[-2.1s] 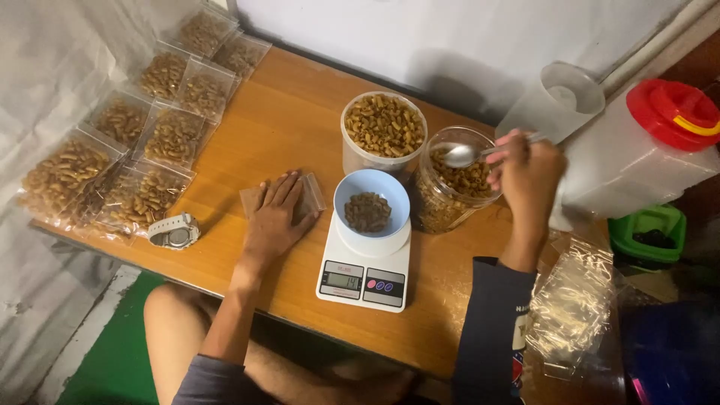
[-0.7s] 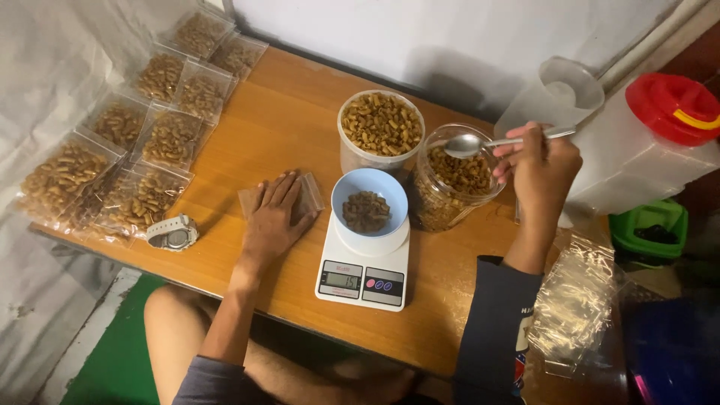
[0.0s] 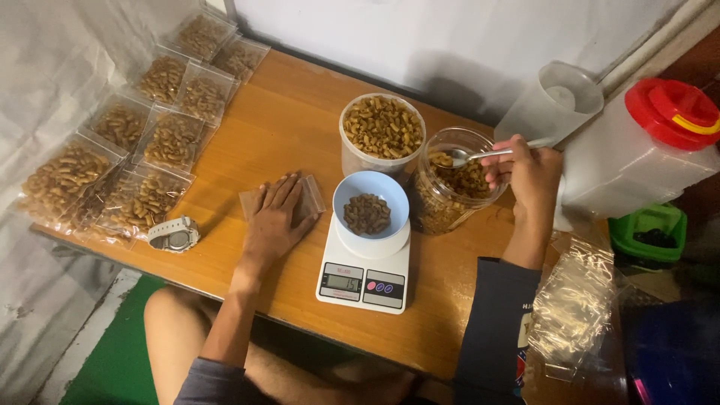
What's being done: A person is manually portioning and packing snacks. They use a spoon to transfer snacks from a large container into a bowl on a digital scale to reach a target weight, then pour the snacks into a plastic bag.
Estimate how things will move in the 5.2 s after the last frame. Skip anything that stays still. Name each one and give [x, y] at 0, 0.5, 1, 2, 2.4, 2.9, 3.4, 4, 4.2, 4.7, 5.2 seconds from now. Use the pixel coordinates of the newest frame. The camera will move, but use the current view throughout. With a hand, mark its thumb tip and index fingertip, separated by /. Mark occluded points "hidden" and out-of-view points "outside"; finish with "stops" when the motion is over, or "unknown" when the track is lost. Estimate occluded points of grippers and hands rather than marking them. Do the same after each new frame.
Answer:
right hand: [516, 138]/[493, 150] [524, 135]/[499, 147] [515, 129]/[490, 144] [514, 138]/[491, 150] [529, 141]/[506, 151] [517, 122]/[492, 136] [501, 137]/[480, 149] [526, 137]/[501, 149] [520, 131]/[495, 147] [518, 139]/[496, 151] [508, 139]/[487, 150]

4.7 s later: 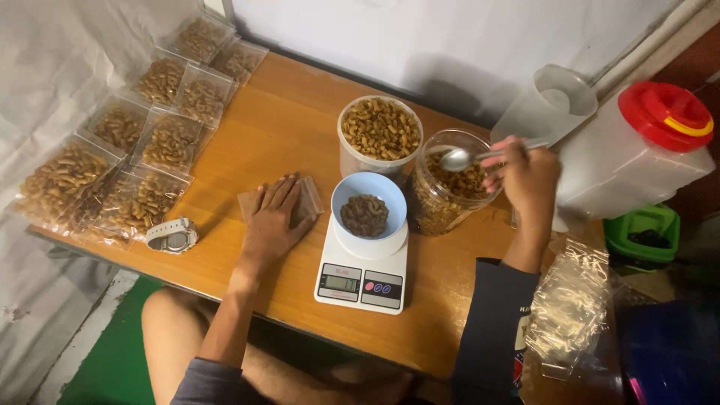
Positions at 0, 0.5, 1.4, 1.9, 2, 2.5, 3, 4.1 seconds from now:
metal spoon: [493, 154] [485, 155] [465, 147] [473, 151] [474, 151] [486, 153] [493, 153] [483, 154]
right hand: [514, 140]/[492, 152] [503, 141]/[483, 151] [485, 126]/[463, 141] [484, 136]/[469, 151] [489, 137]/[472, 149] [506, 139]/[483, 150] [516, 139]/[494, 151] [499, 139]/[479, 151]

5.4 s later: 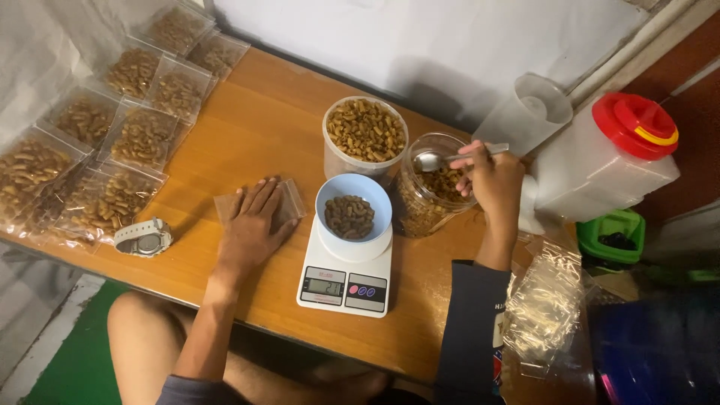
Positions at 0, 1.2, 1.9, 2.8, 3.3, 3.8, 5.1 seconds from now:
metal spoon: [461, 155] [484, 158] [484, 159] [485, 158] [474, 151] [461, 157] [457, 155]
right hand: [476, 143]/[459, 156] [508, 145]/[484, 154] [507, 146]/[487, 154] [510, 147]/[488, 154] [497, 134]/[473, 147] [473, 146]/[457, 157] [471, 144]/[454, 155]

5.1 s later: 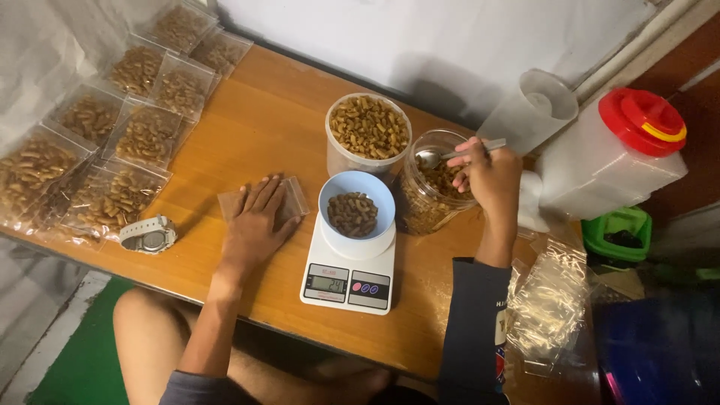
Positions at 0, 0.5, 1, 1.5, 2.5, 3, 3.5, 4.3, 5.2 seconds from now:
metal spoon: [460, 152] [486, 154] [485, 143] [469, 154] [489, 145] [473, 152] [489, 152] [462, 154] [470, 153]
right hand: [474, 140]/[457, 152] [510, 141]/[489, 151] [510, 131]/[487, 141] [479, 139]/[461, 152] [514, 134]/[490, 142] [489, 138]/[469, 151] [511, 140]/[489, 149] [477, 140]/[459, 154] [492, 134]/[470, 147]

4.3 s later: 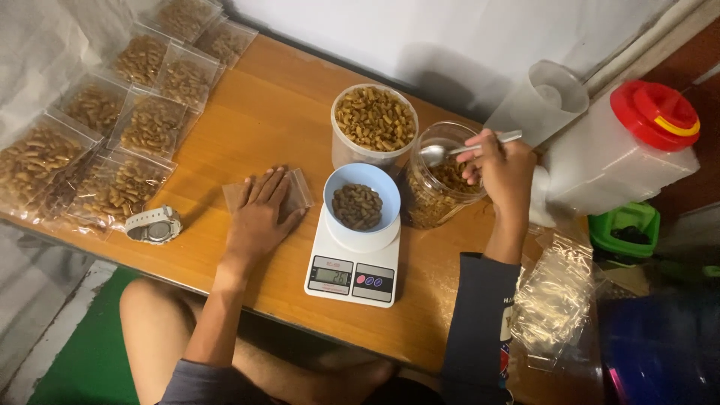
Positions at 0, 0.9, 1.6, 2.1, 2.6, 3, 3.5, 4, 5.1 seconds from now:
metal spoon: [470, 147] [478, 146] [477, 151] [491, 147] [499, 141] [478, 149] [490, 148] [469, 148] [492, 144]
right hand: [486, 133]/[467, 147] [502, 127]/[479, 140] [491, 134]/[473, 148] [518, 131]/[492, 141] [521, 132]/[500, 141] [495, 134]/[474, 145] [516, 135]/[492, 145] [483, 132]/[463, 148] [515, 129]/[492, 138]

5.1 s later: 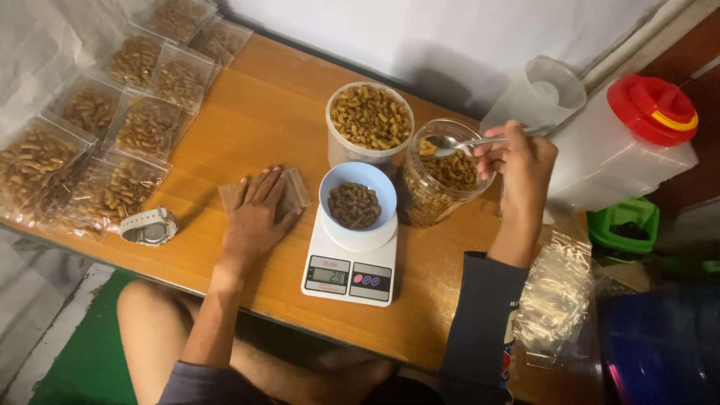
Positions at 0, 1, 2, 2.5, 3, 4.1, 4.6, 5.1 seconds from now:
metal spoon: [487, 139] [498, 139] [446, 153] [384, 181] [389, 209] [407, 185] [389, 209] [386, 210]
right hand: [511, 124]/[487, 134] [524, 123]/[501, 132] [464, 132]/[444, 148] [381, 167]/[382, 189] [387, 211]/[381, 210] [413, 190]/[405, 198] [410, 209]/[389, 204] [404, 203]/[397, 209]

